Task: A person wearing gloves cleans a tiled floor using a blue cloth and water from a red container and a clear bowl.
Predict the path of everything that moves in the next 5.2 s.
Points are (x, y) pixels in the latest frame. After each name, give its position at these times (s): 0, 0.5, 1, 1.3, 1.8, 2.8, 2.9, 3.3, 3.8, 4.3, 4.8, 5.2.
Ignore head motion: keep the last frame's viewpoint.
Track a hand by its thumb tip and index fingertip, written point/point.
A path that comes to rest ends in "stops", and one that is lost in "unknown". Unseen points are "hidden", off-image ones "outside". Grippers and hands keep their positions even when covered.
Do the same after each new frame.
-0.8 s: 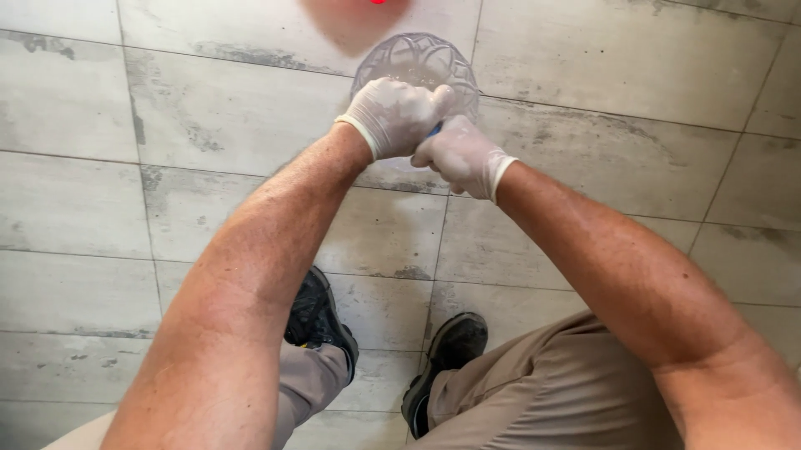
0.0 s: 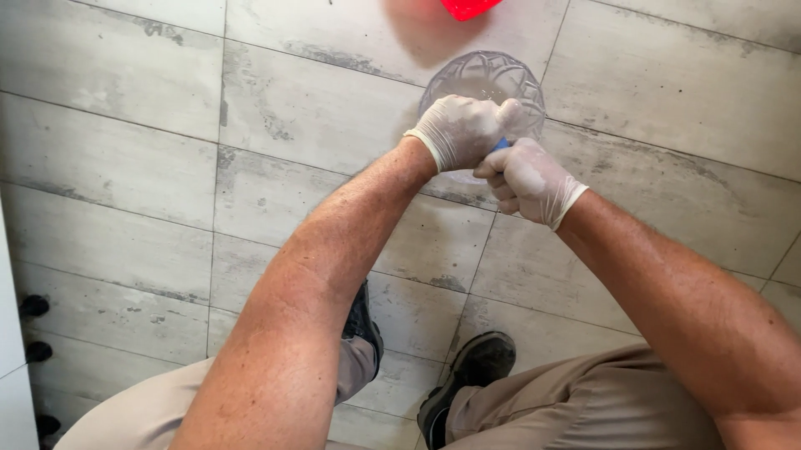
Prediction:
blue cloth: (502, 144) (513, 150) (527, 105) (515, 114) (507, 117) (651, 122) (651, 120) (652, 113) (621, 141) (619, 215) outside (644, 55)
left hand: (514, 139)/(498, 116) (499, 164)/(513, 125) (514, 117)/(512, 135) (510, 108)/(504, 141) (510, 103)/(510, 110) (576, 38)/(519, 77) (635, 133)/(624, 64) (589, 118)/(628, 99) (489, 98)/(486, 98) (536, 128)/(535, 102) (539, 8)/(553, 12) (501, 84)/(500, 64)
right hand: (480, 174)/(494, 168) (497, 178)/(504, 151) (530, 134)/(563, 64) (544, 116)/(556, 72) (555, 108)/(597, 75) (793, 30)/(700, 121) unknown

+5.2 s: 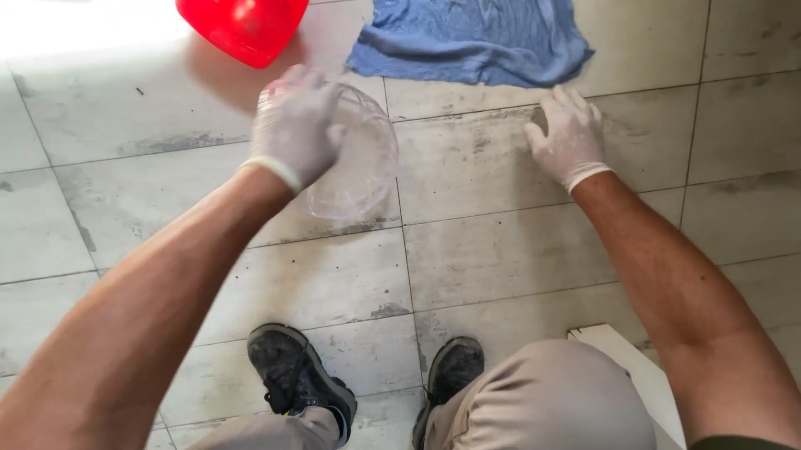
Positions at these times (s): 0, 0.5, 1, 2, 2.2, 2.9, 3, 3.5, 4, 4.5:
blue cloth: (471, 37) (459, 26) (424, 5) outside stops
red plastic container: (243, 19) (243, 19) (243, 19) (197, 36) (189, 37) outside outside hidden hidden hidden
left hand: (332, 126)/(322, 108) (274, 268)/(244, 234) (286, 297)/(249, 242) (288, 296)/(247, 240) (286, 298)/(248, 241) (23, 156)/(82, 157) outside/(12, 181) unknown
right hand: (526, 125)/(542, 96) (416, 26)/outside (380, 18)/outside outside/(283, 5) (281, 11)/(281, 27) (125, 59)/(169, 73) (45, 74)/(106, 87) unknown

